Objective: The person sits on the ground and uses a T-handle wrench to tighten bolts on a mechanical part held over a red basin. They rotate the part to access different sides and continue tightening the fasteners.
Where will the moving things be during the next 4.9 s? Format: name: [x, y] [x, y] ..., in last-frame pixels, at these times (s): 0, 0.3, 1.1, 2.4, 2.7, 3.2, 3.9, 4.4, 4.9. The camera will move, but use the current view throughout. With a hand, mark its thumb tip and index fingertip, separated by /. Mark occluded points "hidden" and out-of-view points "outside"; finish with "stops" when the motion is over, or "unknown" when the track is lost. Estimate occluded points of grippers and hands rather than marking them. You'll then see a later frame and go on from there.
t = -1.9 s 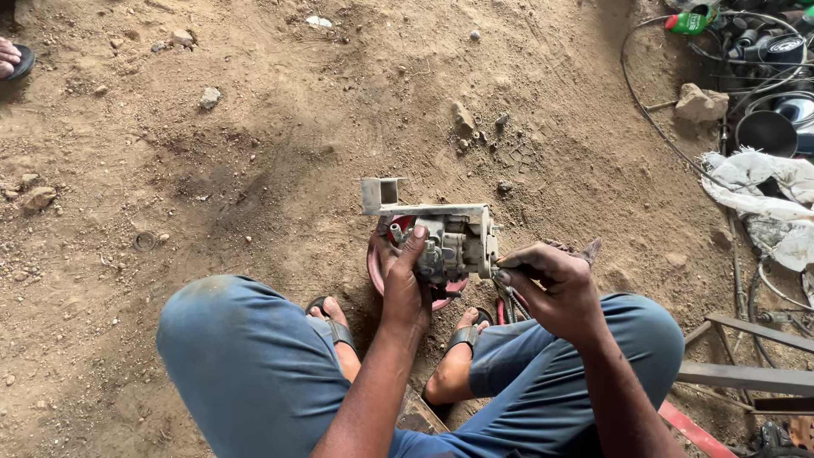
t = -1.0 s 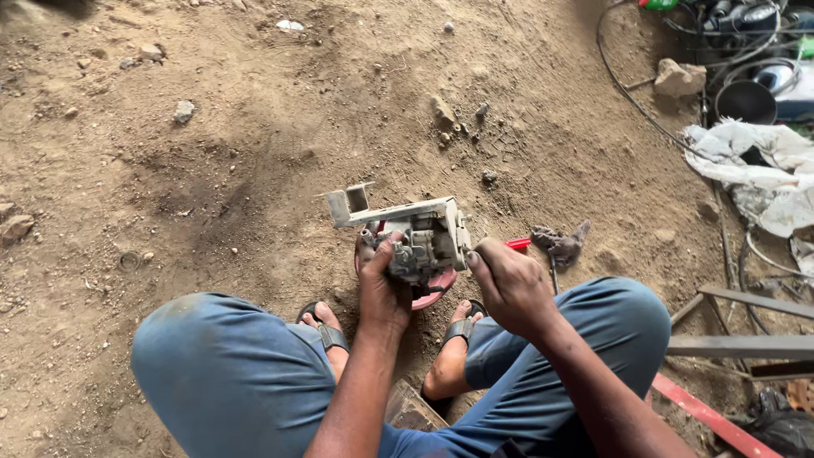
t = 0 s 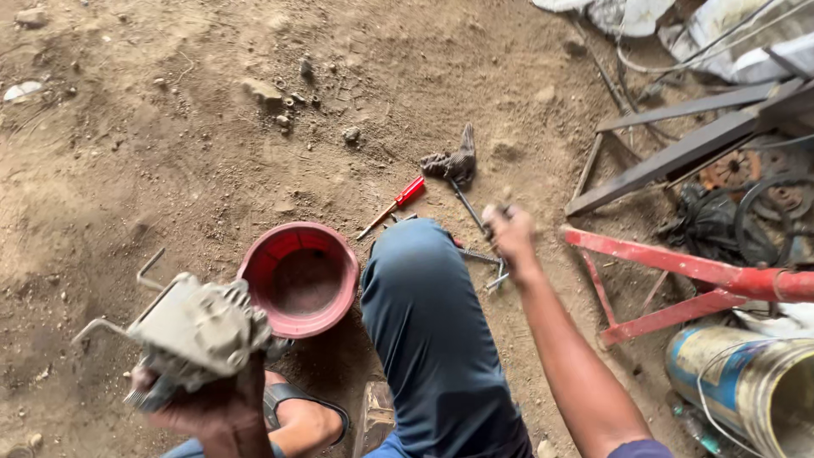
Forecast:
grey metal mechanical part with bracket: [193, 333] [188, 342] [226, 312] [196, 309] [199, 310] [197, 317] stops
long steel T-handle wrench: [474, 216] [472, 232] [566, 183] [288, 109] [286, 112] [287, 113] [280, 129] [281, 124] [297, 121]
left hand: [132, 371]/[166, 307] [146, 356]/[178, 299] [156, 344]/[195, 298] [139, 344]/[153, 317] [139, 341]/[154, 317] [140, 343]/[158, 317] [142, 338]/[162, 314] [147, 340]/[166, 313] [140, 343]/[160, 314]
right hand: [485, 211]/[484, 214] [471, 249]/[481, 248] [554, 193]/[551, 177] [309, 48]/[299, 27] [312, 54]/[299, 35] [315, 51]/[295, 25] [285, 66]/[284, 66] [281, 60]/[284, 57] [299, 76]/[320, 65]

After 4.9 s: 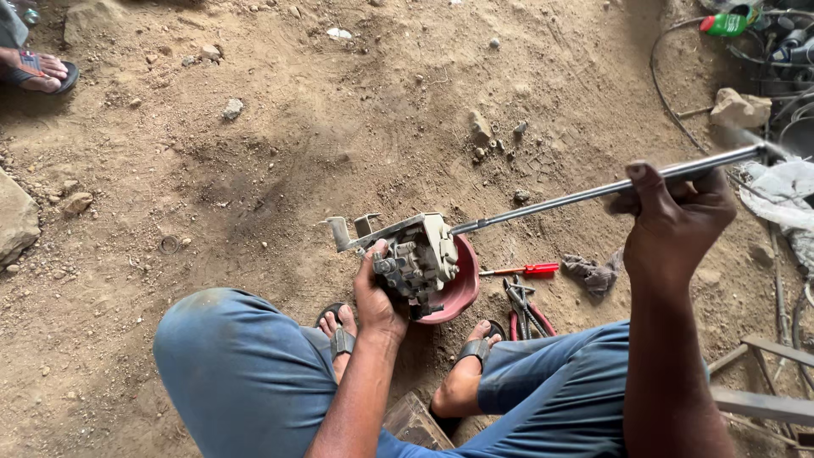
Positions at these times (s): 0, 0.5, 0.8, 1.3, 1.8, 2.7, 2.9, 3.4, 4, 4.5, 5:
grey metal mechanical part with bracket: [412, 260] [414, 259] [413, 259] [415, 260] [414, 261] [414, 257] [419, 256] [416, 258] [426, 262] [431, 265] [434, 268]
long steel T-handle wrench: [610, 190] [614, 191] [610, 186] [611, 190] [609, 189] [611, 191] [612, 186] [627, 194] [653, 267] [670, 275] [661, 282]
left hand: [371, 248]/[392, 239] [370, 248]/[390, 240] [371, 249]/[391, 239] [374, 248]/[393, 241] [374, 250]/[393, 242] [376, 247]/[396, 235] [372, 246]/[394, 235] [373, 251]/[399, 236] [385, 246]/[412, 240] [391, 245]/[417, 240] [391, 253]/[418, 245]
right hand: [646, 168]/[659, 169] [648, 168]/[655, 164] [643, 168]/[643, 162] [641, 167]/[645, 166] [642, 182]/[654, 162] [648, 176]/[647, 167] [661, 164]/[711, 138] [768, 178]/[803, 146] outside [812, 273]/[807, 252] [794, 318]/[797, 291]

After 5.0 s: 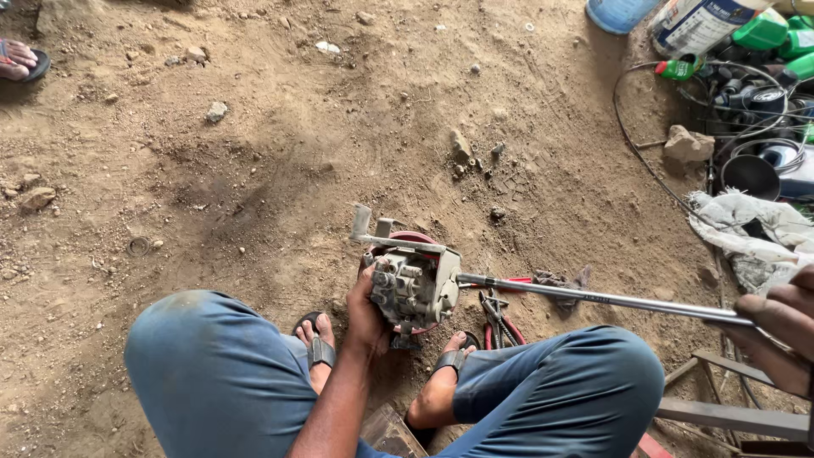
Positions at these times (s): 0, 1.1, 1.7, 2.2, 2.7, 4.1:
grey metal mechanical part with bracket: [411, 282] [416, 268] [425, 271] stops
long steel T-handle wrench: [617, 300] [629, 265] [632, 261] [637, 265] [636, 274] [638, 282]
left hand: [369, 267]/[395, 260] [373, 260]/[400, 244] [385, 256]/[393, 235] [391, 257]/[398, 241] [388, 255]/[414, 250] [393, 254]/[413, 242]
right hand: [727, 333]/[728, 308] [672, 253]/[684, 265] [661, 262]/[664, 232] [662, 243]/[660, 261] [678, 254]/[682, 255] [697, 277]/[694, 280]

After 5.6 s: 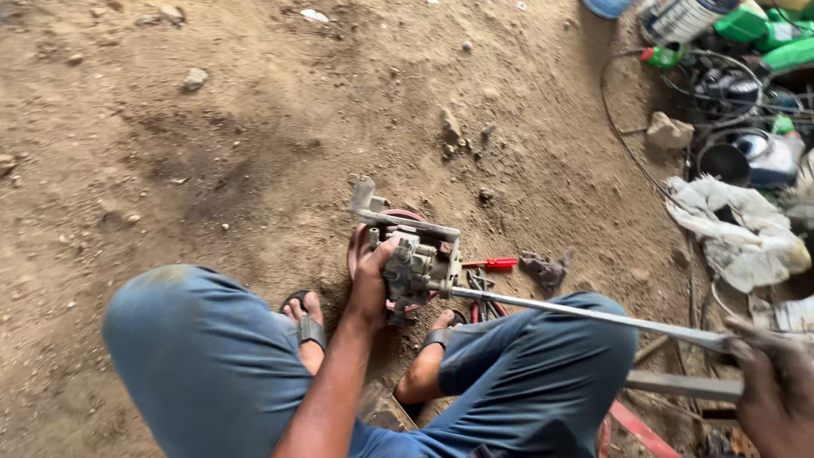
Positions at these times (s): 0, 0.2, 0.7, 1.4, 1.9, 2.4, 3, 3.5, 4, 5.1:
grey metal mechanical part with bracket: [413, 260] [415, 265] [412, 271] [408, 270] [403, 267] [362, 235] [380, 233] [428, 262] [419, 274] [359, 212]
long steel T-handle wrench: [591, 314] [568, 341] [565, 338] [559, 355] [568, 371] [648, 276] [520, 314] stops
left hand: [393, 240]/[390, 221] [401, 249]/[399, 226] [396, 249]/[396, 227] [390, 252]/[394, 232] [381, 254]/[385, 235] [319, 230]/[344, 215] [380, 237]/[383, 218] [438, 281]/[429, 254] [428, 249]/[426, 242] [320, 202]/[338, 204]
right hand: [743, 347]/[741, 345] [696, 355]/[702, 338] [641, 375]/[638, 344] [644, 399]/[637, 373] [637, 410]/[626, 395] [711, 335]/[692, 335] [548, 310]/[545, 317] [597, 261]/[599, 233] [451, 249]/[448, 242] [474, 154]/[480, 141]

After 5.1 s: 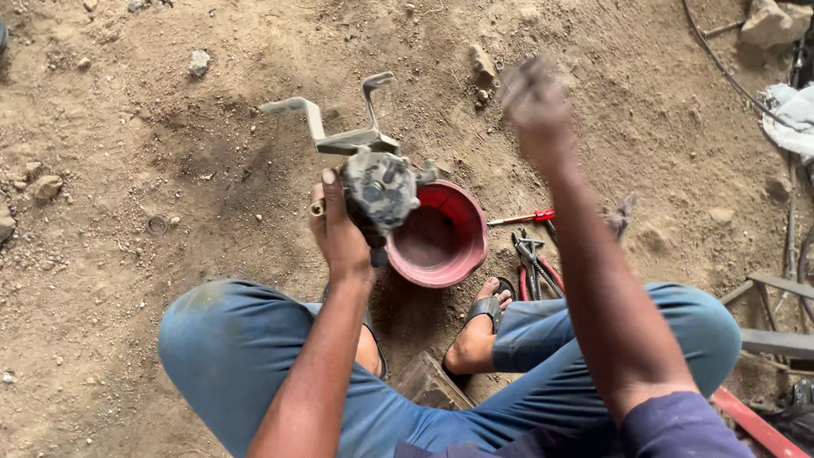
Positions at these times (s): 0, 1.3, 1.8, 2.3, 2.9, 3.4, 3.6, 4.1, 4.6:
grey metal mechanical part with bracket: [375, 182] [420, 189] [441, 177] [353, 191] [350, 188] [350, 187] [353, 185] [349, 182] [344, 172]
red-handled pliers: [533, 265] [533, 265] [533, 265] [533, 265] [533, 265] [533, 265] [523, 254] [520, 253] [553, 229]
small steel T-handle wrench: [532, 257] [532, 257] [532, 257] [532, 257] [532, 257] [546, 273] [522, 255] [516, 252] [572, 241]
left hand: [329, 178]/[352, 175] [395, 191]/[388, 174] [407, 191]/[397, 183] [319, 176]/[328, 180] [324, 172]/[335, 181] [325, 167]/[337, 178] [328, 164]/[339, 181] [321, 163]/[333, 179] [315, 149]/[326, 166]
right hand: [509, 84]/[517, 66] [413, 226]/[409, 198] [397, 216]/[378, 197] [551, 291]/[559, 288] [506, 275]/[516, 273] [532, 271]/[524, 280] [498, 276]/[502, 276] [497, 272]/[505, 274] [530, 255]/[530, 261]

